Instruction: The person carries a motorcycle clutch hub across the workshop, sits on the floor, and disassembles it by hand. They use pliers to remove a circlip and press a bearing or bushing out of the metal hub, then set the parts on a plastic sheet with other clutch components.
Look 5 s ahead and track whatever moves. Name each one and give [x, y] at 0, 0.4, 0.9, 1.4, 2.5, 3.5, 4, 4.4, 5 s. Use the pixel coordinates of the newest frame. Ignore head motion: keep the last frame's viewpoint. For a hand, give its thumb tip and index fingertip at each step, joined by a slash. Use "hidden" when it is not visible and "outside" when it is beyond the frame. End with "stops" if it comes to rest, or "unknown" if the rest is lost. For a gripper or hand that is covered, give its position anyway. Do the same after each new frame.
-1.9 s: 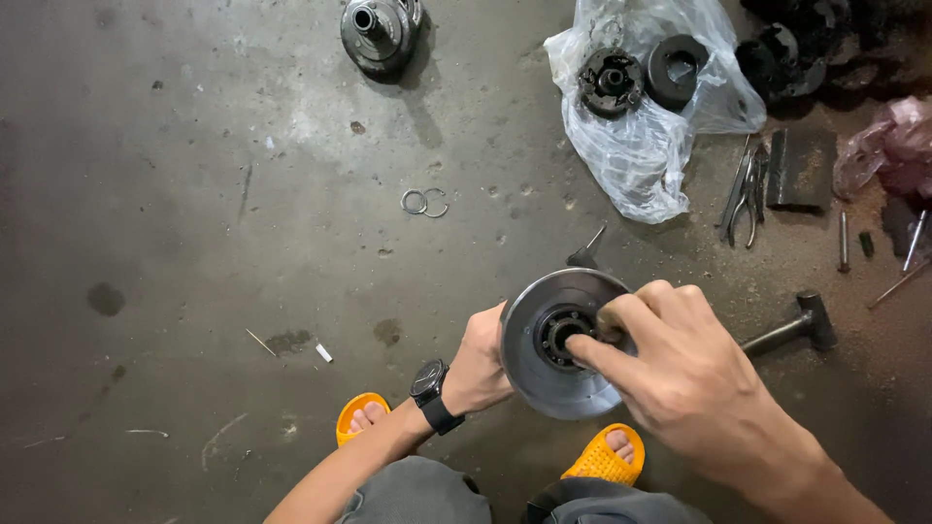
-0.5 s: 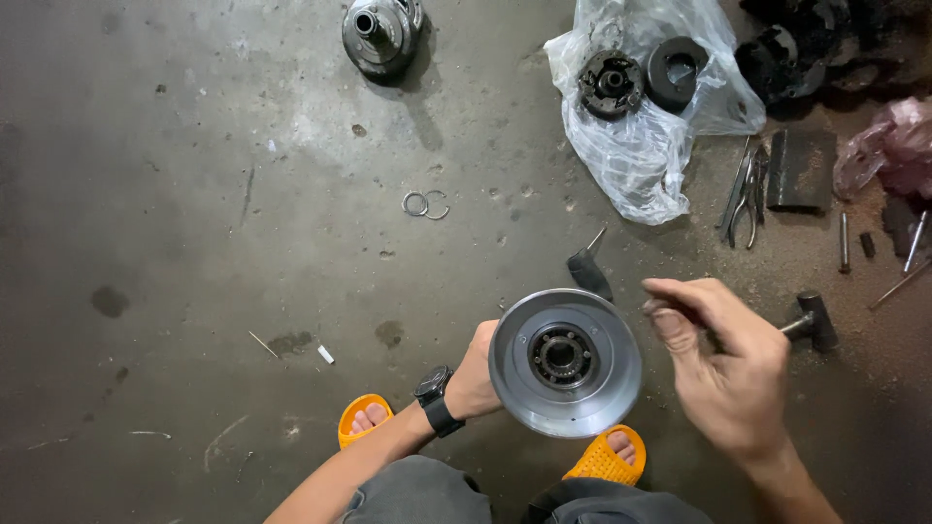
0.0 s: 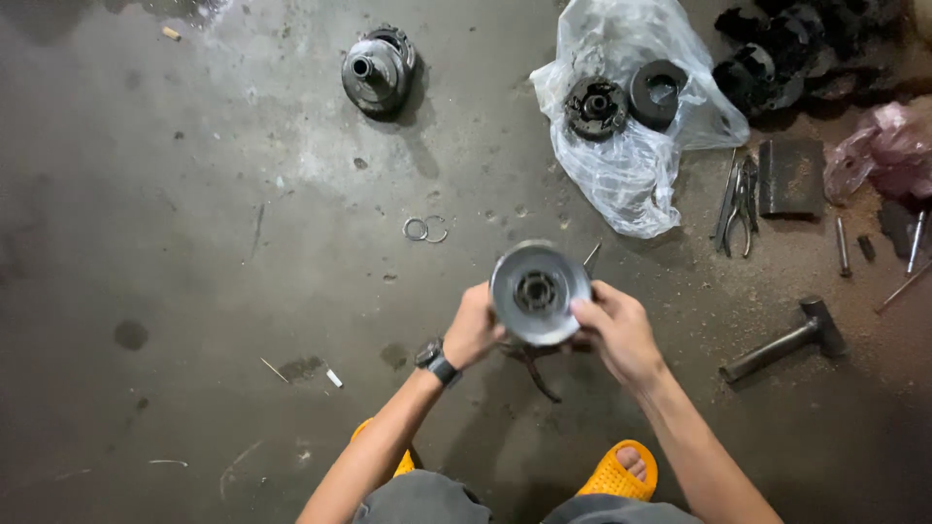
silver bowl-shaped clutch hub: [540, 293] [533, 234] [528, 234] stops
flat metal washer: [415, 229] [415, 229] [415, 229] hidden [509, 290] [522, 316] [516, 284] [511, 278] [519, 285]
left hand: [518, 312]/[520, 286] [432, 271]/[424, 273] [395, 242]/[388, 238] [421, 240]/[407, 212] [485, 282]/[494, 296] [515, 322]/[508, 334] [506, 291]/[503, 300] [495, 273]/[503, 273] [498, 300]/[514, 289]
right hand: [577, 302]/[566, 293] [551, 254]/[543, 247] [548, 257]/[538, 255] [555, 291]/[540, 291] [528, 301]/[516, 294] [515, 292]/[513, 291] [529, 281]/[527, 279] [524, 288]/[520, 285] [549, 279]/[538, 290]

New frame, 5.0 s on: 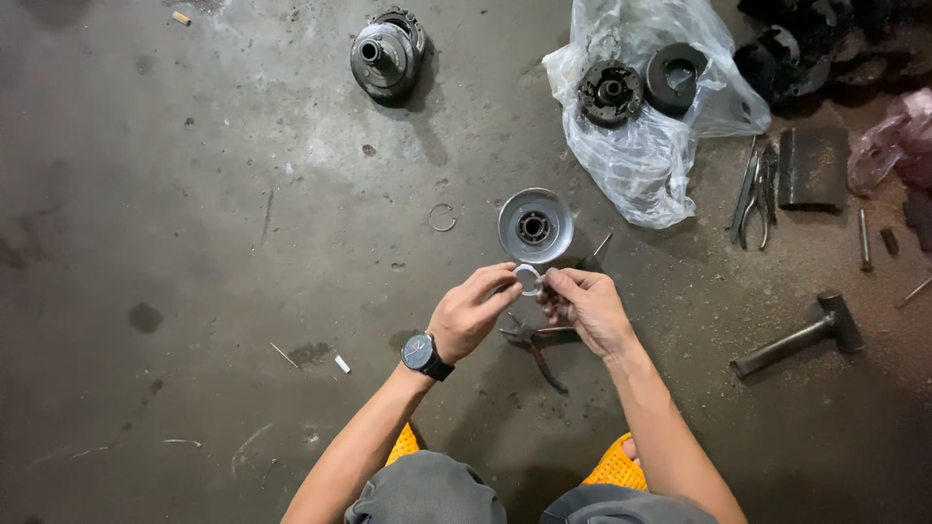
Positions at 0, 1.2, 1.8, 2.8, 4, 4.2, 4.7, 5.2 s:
flat metal washer: [526, 279] [532, 229] stops
thin open circlip: [441, 217] [441, 217] hidden [445, 234] [515, 293] [526, 293] [520, 300] [475, 267]
left hand: [503, 294]/[519, 284] [468, 273]/[465, 263] [439, 228]/[431, 202] [446, 246]/[429, 221] [502, 315]/[488, 276] [523, 337]/[497, 258] [520, 332]/[516, 270] [484, 288]/[468, 243]
right hand: [556, 273]/[545, 285] [550, 228]/[550, 218] [511, 359]/[512, 347] [510, 344]/[509, 335] [541, 309]/[541, 308] [555, 303]/[553, 310] [548, 305]/[547, 313] [526, 358]/[534, 327]

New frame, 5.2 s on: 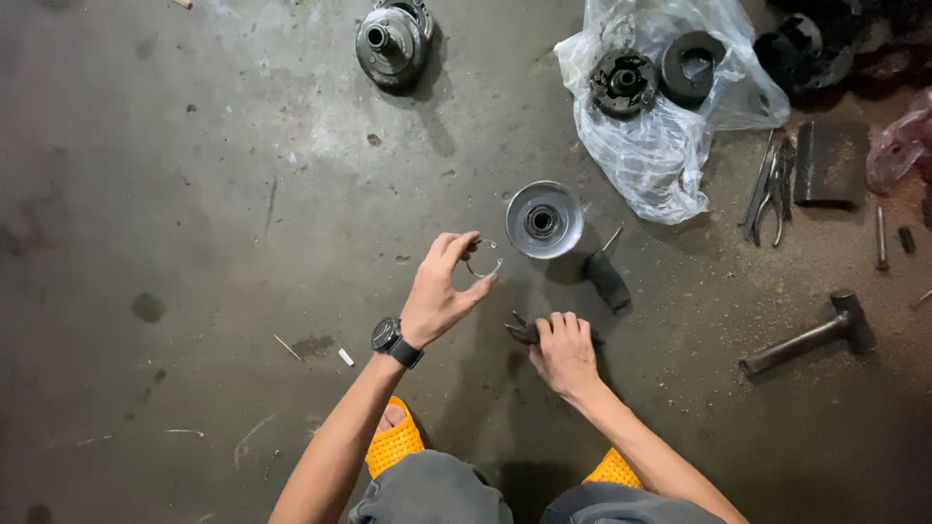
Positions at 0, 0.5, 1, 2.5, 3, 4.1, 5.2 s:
thin open circlip: [484, 258] [531, 228] hidden hidden [548, 220] hidden hidden
red-handled circlip pliers: [532, 333] [668, 300] [633, 274] [602, 233] stops
left hand: [492, 279]/[476, 233] [537, 250]/[522, 205] [542, 246]/[544, 203] [535, 238]/[554, 200] [528, 215]/[521, 202] [538, 229]/[552, 208] [539, 229]/[555, 210]
right hand: [532, 351]/[540, 319] [663, 317]/[649, 280] [616, 321]/[641, 262] [618, 269]/[600, 217] [619, 267]/[600, 218] [620, 270]/[598, 222] [616, 274]/[601, 226]

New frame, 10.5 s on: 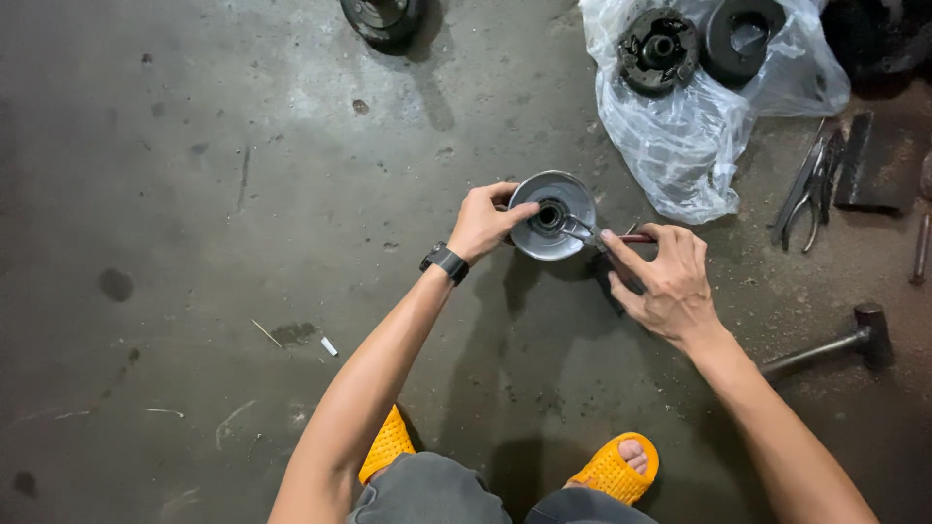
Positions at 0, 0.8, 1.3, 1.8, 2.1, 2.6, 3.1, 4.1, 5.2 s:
thin open circlip: [550, 217] [553, 218] [550, 219] [551, 219] [550, 219] [550, 219] [550, 218] hidden [517, 272]
red-handled circlip pliers: [603, 242] [601, 244] [601, 245] [601, 244] [601, 245] [601, 245] [600, 244] [580, 339] [623, 319]
left hand: [534, 208]/[528, 189] [537, 208]/[531, 191] [533, 208]/[532, 190] [537, 210]/[530, 197] [537, 209]/[529, 197] [535, 208]/[531, 197] [535, 205]/[528, 198] [535, 219]/[541, 213] [484, 268]/[511, 269]
right hand: [615, 278]/[604, 234] [607, 283]/[599, 236] [615, 283]/[599, 239] [618, 285]/[601, 240] [617, 285]/[601, 239] [618, 283]/[602, 240] [616, 283]/[600, 238] [579, 368]/[582, 323] [642, 354]/[609, 305]

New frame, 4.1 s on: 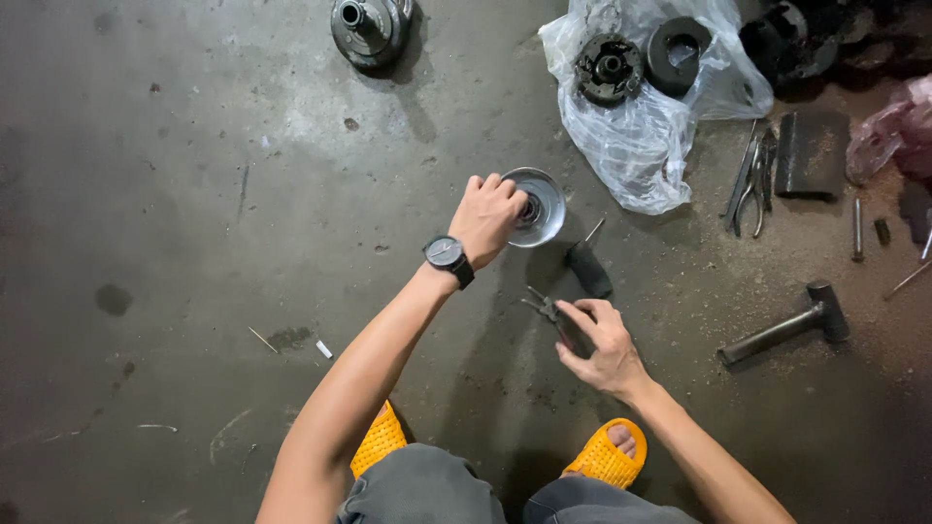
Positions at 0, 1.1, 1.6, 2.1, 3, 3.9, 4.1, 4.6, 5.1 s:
thin open circlip: hidden [497, 248] [507, 236] [513, 225] [523, 208] stops
red-handled circlip pliers: [561, 320] [596, 292] [586, 276] [593, 255] [574, 233] stops
left hand: [512, 213]/[518, 207] [467, 245]/[492, 247] [510, 263]/[514, 206] [519, 231]/[526, 188] [515, 228]/[522, 189] [517, 227]/[521, 187] [501, 194]/[491, 165] [510, 199]/[498, 188] [511, 200]/[499, 191]
right hand: [561, 349]/[561, 304] [614, 319]/[583, 283] [593, 321]/[603, 246] [595, 303]/[606, 237] [585, 277]/[575, 222] [597, 270]/[579, 224] [597, 271]/[577, 225] [598, 269]/[578, 224] [589, 267]/[578, 218]

